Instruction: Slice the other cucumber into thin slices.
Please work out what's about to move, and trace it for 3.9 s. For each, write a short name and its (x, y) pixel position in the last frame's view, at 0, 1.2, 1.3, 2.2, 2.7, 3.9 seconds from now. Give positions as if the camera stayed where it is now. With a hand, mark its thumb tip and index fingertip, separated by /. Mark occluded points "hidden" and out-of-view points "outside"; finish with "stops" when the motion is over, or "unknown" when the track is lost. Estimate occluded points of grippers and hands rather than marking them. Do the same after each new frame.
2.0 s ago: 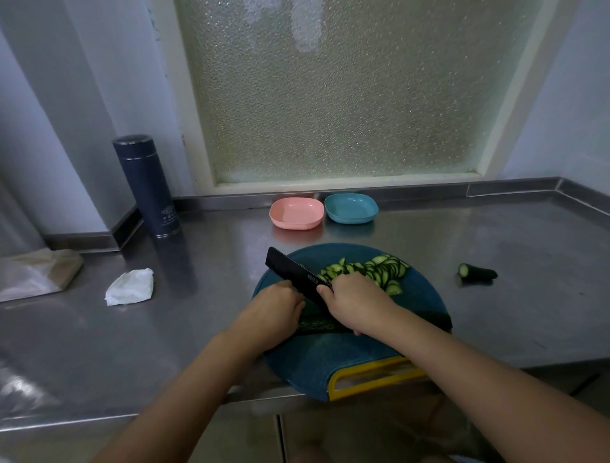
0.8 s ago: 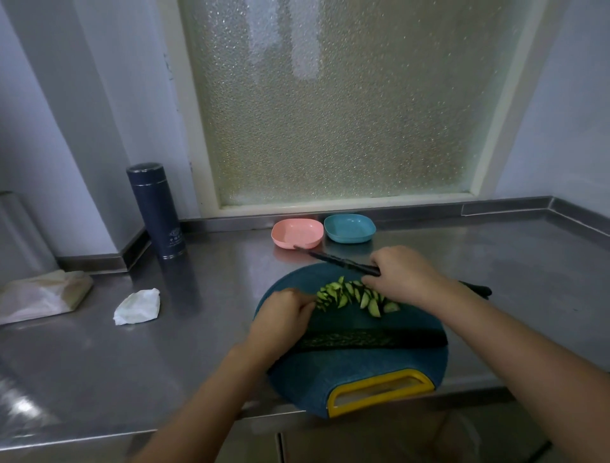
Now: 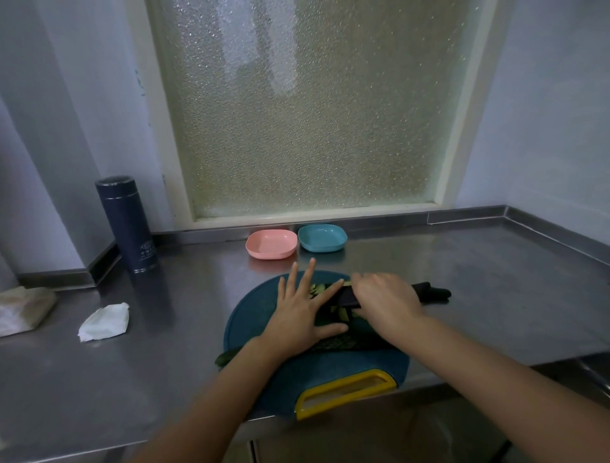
black kitchen knife: (349, 296) (374, 280) (374, 281) (309, 317) (328, 306) (325, 306)
long whole cucumber: (324, 345) (324, 345) (324, 345) (297, 345) (294, 344) (228, 322)
left hand: (347, 326)/(344, 276) (302, 314)/(305, 304) (323, 329)/(321, 309) (292, 354)/(300, 339) (294, 341)/(307, 312) (236, 321)/(242, 315)
right hand: (357, 294)/(355, 283) (396, 295)/(414, 303) (397, 297)/(415, 305) (323, 321)/(339, 334) (344, 311)/(358, 324) (338, 308)/(357, 332)

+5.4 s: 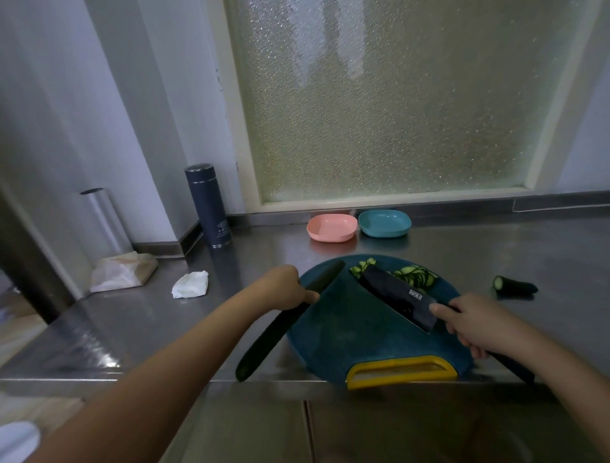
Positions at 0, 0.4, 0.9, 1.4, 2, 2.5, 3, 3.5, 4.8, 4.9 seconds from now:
black kitchen knife: (410, 301) (408, 302) (381, 291) (386, 291) (441, 313) (375, 291) (360, 286) stops
long whole cucumber: (288, 317) (305, 334) (308, 352) (311, 345) (309, 354) (312, 352) (306, 355) (305, 356) (303, 361) (303, 362)
left hand: (318, 293)/(299, 297) (323, 303)/(312, 280) (336, 318)/(328, 275) (338, 295)/(330, 278) (337, 296)/(334, 271) (337, 301)/(330, 268) (343, 309)/(345, 285) stops
right hand: (431, 306)/(449, 334) (423, 310)/(441, 327) (395, 289)/(412, 316) (400, 294)/(421, 320) (465, 315)/(499, 340) (390, 298)/(407, 318) (373, 290)/(390, 303) (376, 287)/(394, 300) (371, 291)/(392, 309) (371, 291)/(392, 309)

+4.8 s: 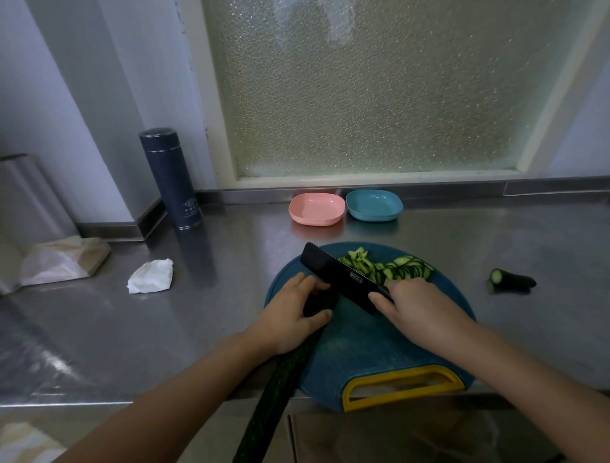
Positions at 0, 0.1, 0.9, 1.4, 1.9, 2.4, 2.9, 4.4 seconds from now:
right hand: (366, 290)/(391, 311) (366, 289)/(391, 311) (362, 290)/(388, 313) (358, 292)/(378, 310) (361, 289)/(383, 312) (358, 292)/(380, 315) (358, 289)/(384, 314) (357, 285)/(383, 309)

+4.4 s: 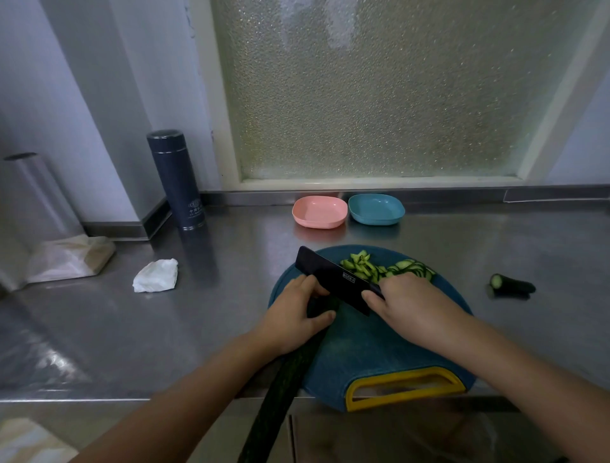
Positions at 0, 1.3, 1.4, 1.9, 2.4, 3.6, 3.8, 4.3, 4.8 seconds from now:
right hand: (360, 288)/(386, 312) (363, 292)/(384, 315) (362, 291)/(386, 315) (354, 296)/(373, 317) (361, 292)/(382, 315) (362, 295)/(379, 314) (362, 293)/(381, 311) (364, 295)/(383, 314) (362, 299)/(381, 319)

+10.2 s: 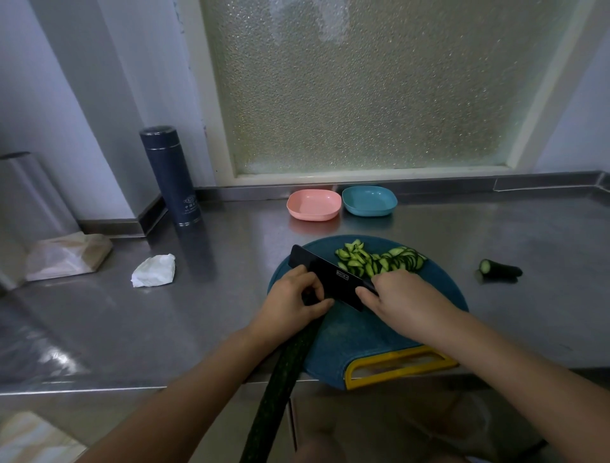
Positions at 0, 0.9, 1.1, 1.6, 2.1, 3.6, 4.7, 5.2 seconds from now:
black kitchen knife: (336, 280) (327, 280) (329, 281) (334, 281) (330, 282) (328, 282) (331, 282) (323, 283)
left hand: (332, 301)/(321, 299) (332, 301)/(322, 299) (332, 302)/(322, 300) (332, 302)/(322, 300) (332, 301)/(322, 300) (325, 302)/(325, 285) (326, 302)/(322, 292) (325, 302)/(319, 297)
right hand: (353, 284)/(374, 304) (344, 285)/(361, 299) (346, 287)/(362, 302) (351, 285)/(368, 302) (348, 282)/(364, 293) (345, 286)/(360, 299) (348, 283)/(362, 291) (340, 285)/(354, 291)

